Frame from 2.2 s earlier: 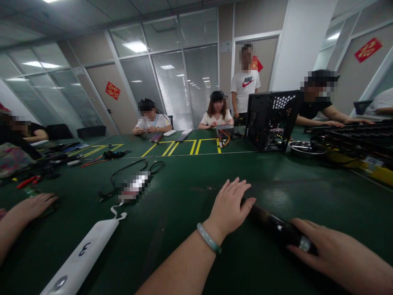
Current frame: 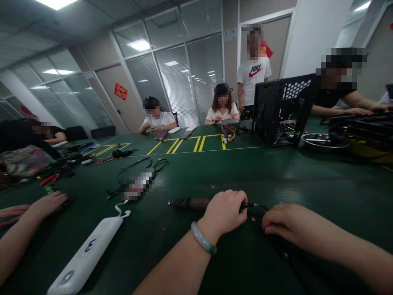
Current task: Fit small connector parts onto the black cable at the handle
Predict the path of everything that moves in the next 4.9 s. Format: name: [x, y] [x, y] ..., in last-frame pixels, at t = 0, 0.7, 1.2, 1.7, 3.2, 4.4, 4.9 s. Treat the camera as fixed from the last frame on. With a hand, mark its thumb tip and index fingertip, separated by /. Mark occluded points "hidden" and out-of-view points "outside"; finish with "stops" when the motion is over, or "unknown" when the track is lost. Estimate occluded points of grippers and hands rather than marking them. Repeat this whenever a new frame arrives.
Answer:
left hand: [247, 211]/[245, 204] [246, 211]/[246, 205] [248, 211]/[246, 205] [248, 211]/[247, 205] [251, 213]/[252, 210] [251, 213]/[251, 209] [249, 211]/[250, 208]
right hand: [271, 229]/[267, 234] [259, 217]/[257, 213] [260, 210]/[254, 210] [262, 215]/[260, 216] [259, 214]/[257, 214] stops

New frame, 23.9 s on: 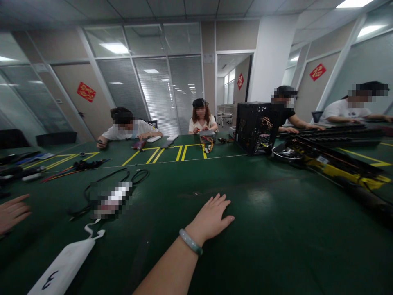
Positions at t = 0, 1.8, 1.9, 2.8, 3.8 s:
black cylindrical tool handle with cable: hidden hidden [287, 201] [200, 207] [193, 207]

